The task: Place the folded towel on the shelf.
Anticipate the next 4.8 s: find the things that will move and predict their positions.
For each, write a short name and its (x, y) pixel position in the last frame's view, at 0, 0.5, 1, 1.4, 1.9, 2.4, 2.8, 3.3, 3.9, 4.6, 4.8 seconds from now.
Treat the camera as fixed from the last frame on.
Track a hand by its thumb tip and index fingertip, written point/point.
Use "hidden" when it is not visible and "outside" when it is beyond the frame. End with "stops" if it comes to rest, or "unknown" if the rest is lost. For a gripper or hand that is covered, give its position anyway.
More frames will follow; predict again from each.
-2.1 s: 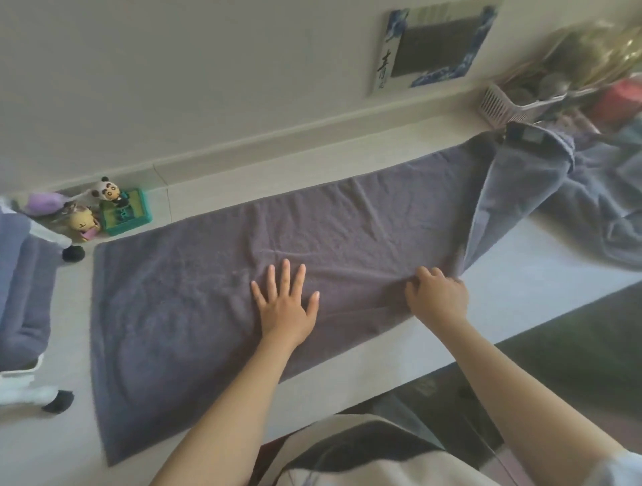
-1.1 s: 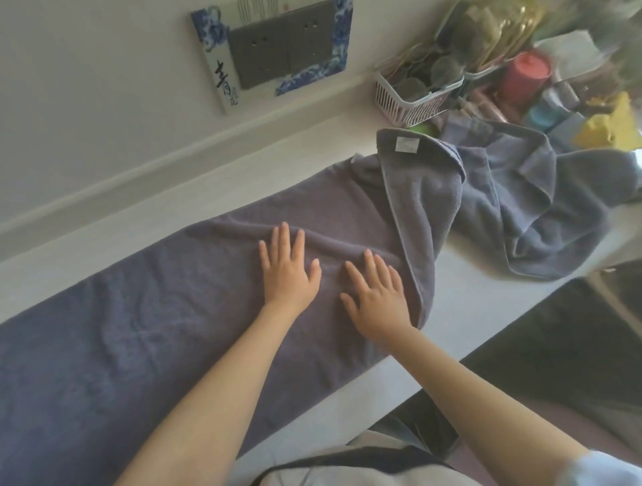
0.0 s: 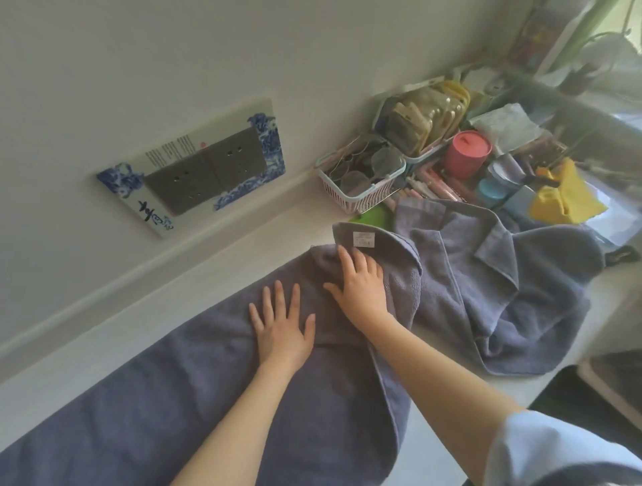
large purple-gray towel with white tag: (226, 401) (288, 367) (330, 373) (353, 373) (386, 385) (411, 386) (329, 441) outside outside outside outside
left hand: (309, 313)/(290, 286) (344, 260)/(328, 242) (305, 253)/(307, 263) (361, 275)/(339, 251) (513, 274)/(504, 238) (443, 253)/(422, 265) (313, 154)/(331, 200) outside outside outside outside
right hand: (330, 289)/(342, 254) (344, 288)/(356, 260) (471, 264)/(462, 271) (517, 319)/(522, 314) (529, 289)/(525, 280) outside/(640, 288) (486, 327)/(456, 323) outside outside outside outside

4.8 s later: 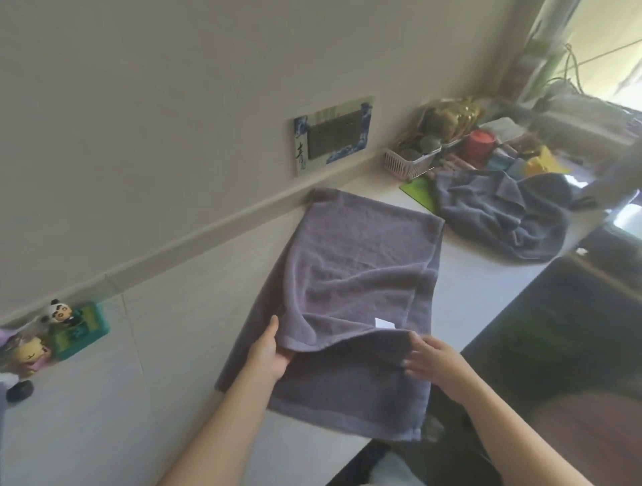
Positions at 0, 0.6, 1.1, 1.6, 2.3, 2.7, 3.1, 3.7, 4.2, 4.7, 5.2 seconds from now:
large purple-gray towel with white tag: (351, 306) (355, 307) (354, 311) (343, 321) (348, 325) (347, 321) (341, 316) (344, 317) (340, 317) (337, 318) (335, 315)
left hand: (282, 315)/(294, 318) (289, 315)/(292, 317) (262, 298)/(261, 296) (237, 361)/(213, 380) (229, 373)/(220, 378) (244, 371)/(229, 367) (315, 368)/(291, 332) (309, 358)/(290, 324) (326, 362)/(301, 336) (331, 385)/(309, 356) (340, 396)/(320, 355)
right hand: (410, 334)/(404, 343) (380, 361)/(395, 369) (422, 350)/(424, 353) (401, 370)/(423, 390) (422, 379)/(430, 384) (407, 364)/(423, 349) (389, 360)/(407, 337) (406, 400)/(414, 394) (396, 417)/(405, 406) (398, 379)/(402, 385) (416, 337)/(419, 342)

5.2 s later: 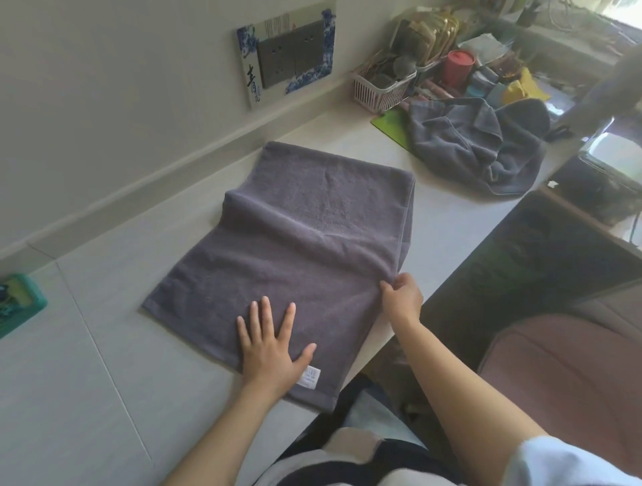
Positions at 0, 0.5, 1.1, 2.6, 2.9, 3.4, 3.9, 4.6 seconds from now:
large purple-gray towel with white tag: (299, 266) (295, 265) (296, 246) (286, 251) (285, 254) stops
left hand: (310, 345)/(287, 307) (283, 302)/(258, 282) (256, 236)/(240, 239) (251, 234)/(226, 230) stops
right hand: (383, 279)/(386, 284) (300, 272)/(289, 255) (345, 151)/(346, 159) (318, 134)/(321, 149) (312, 153)/(318, 156) (306, 166)/(316, 164) (330, 143)/(333, 149) (339, 148)/(349, 151)

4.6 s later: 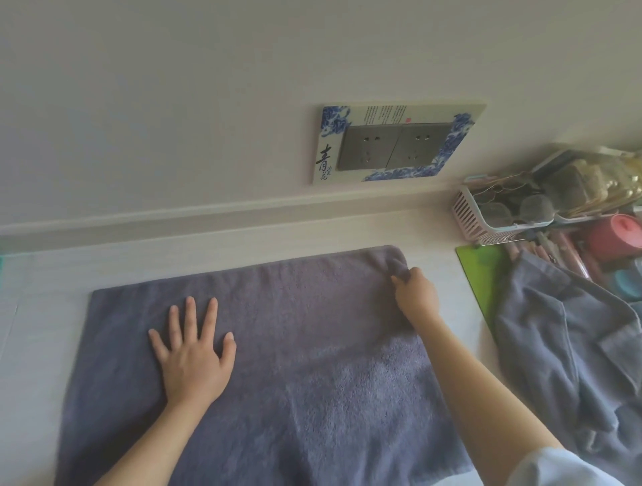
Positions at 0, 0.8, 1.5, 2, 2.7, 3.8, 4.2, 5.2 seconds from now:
large purple-gray towel with white tag: (261, 376) (263, 372) (254, 386) (266, 391) (262, 397) (290, 446) (292, 416) (305, 408)
left hand: (228, 336)/(210, 309) (227, 335)/(209, 308) (298, 376)/(286, 335) (335, 411)/(331, 358) (307, 393)/(306, 359) (253, 458)/(259, 428) (281, 349)/(280, 303) (207, 376)/(193, 361)
right hand: (395, 274)/(406, 280) (396, 265)/(404, 270) (416, 342)/(435, 355) (409, 391)/(426, 366) (366, 410)/(377, 377) (307, 436)/(312, 410) (348, 378)/(369, 345) (407, 410)/(425, 407)

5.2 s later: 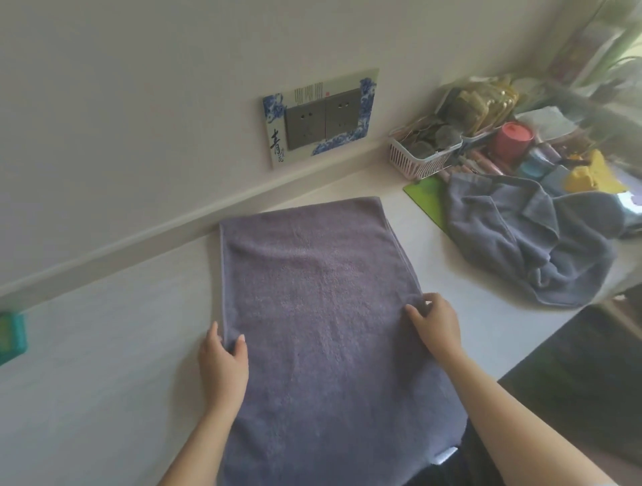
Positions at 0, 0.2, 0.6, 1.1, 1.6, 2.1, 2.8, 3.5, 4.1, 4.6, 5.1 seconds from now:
large purple-gray towel with white tag: (329, 336) (330, 336) (336, 335) (335, 340) (321, 369) (317, 379) (322, 306) stops
left hand: (241, 341)/(225, 336) (235, 326)/(230, 348) (240, 326)/(238, 346) (262, 394)/(236, 399) (236, 429)/(222, 437) (190, 427)/(192, 418) (204, 313)/(219, 314) (222, 306)/(220, 323) (270, 322)/(259, 305) (277, 360)/(270, 333) (285, 389)/(283, 379)
right hand: (407, 307)/(420, 302) (413, 291)/(420, 296) (429, 293)/(431, 297) (428, 361)/(452, 375) (425, 433)/(435, 408) (457, 449)/(454, 417) (422, 298)/(412, 305) (421, 299)/(426, 311) (381, 322)/(385, 297) (389, 341)/(392, 330) (360, 389)/(359, 377)

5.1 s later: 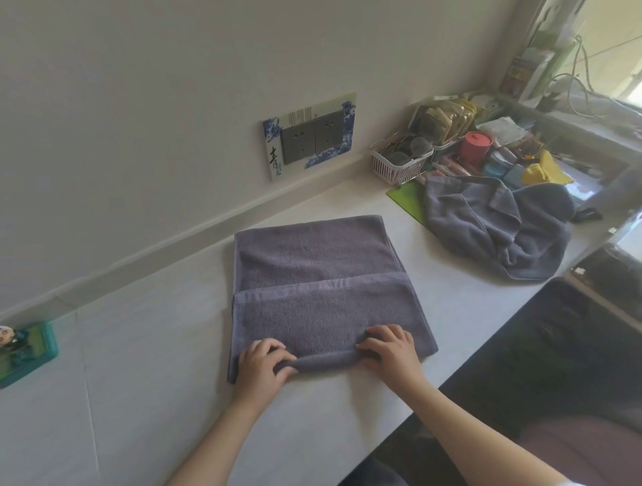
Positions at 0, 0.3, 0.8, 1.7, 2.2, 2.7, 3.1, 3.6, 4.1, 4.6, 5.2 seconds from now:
large purple-gray towel with white tag: (323, 296) (320, 311) (304, 371) (299, 340) (299, 340) (296, 359) (268, 358) (241, 344) (254, 387) (250, 395) (254, 389)
left hand: (296, 370)/(293, 362) (297, 384)/(291, 383) (262, 387)/(256, 393) (291, 325)/(283, 304) (247, 333)/(234, 331) (219, 341)/(196, 356) (153, 329)/(173, 343) (121, 393)/(129, 386) (185, 423)/(178, 409) (154, 432)/(141, 463) (167, 463)/outside
right hand: (362, 363)/(360, 355) (357, 367)/(360, 358) (339, 352)/(352, 348) (296, 313)/(293, 296) (349, 302)/(356, 278) (351, 300)/(371, 293) (353, 279)/(346, 294) (349, 302)/(340, 308) (322, 363)/(319, 353) (339, 362)/(357, 363) (360, 353)/(360, 362)

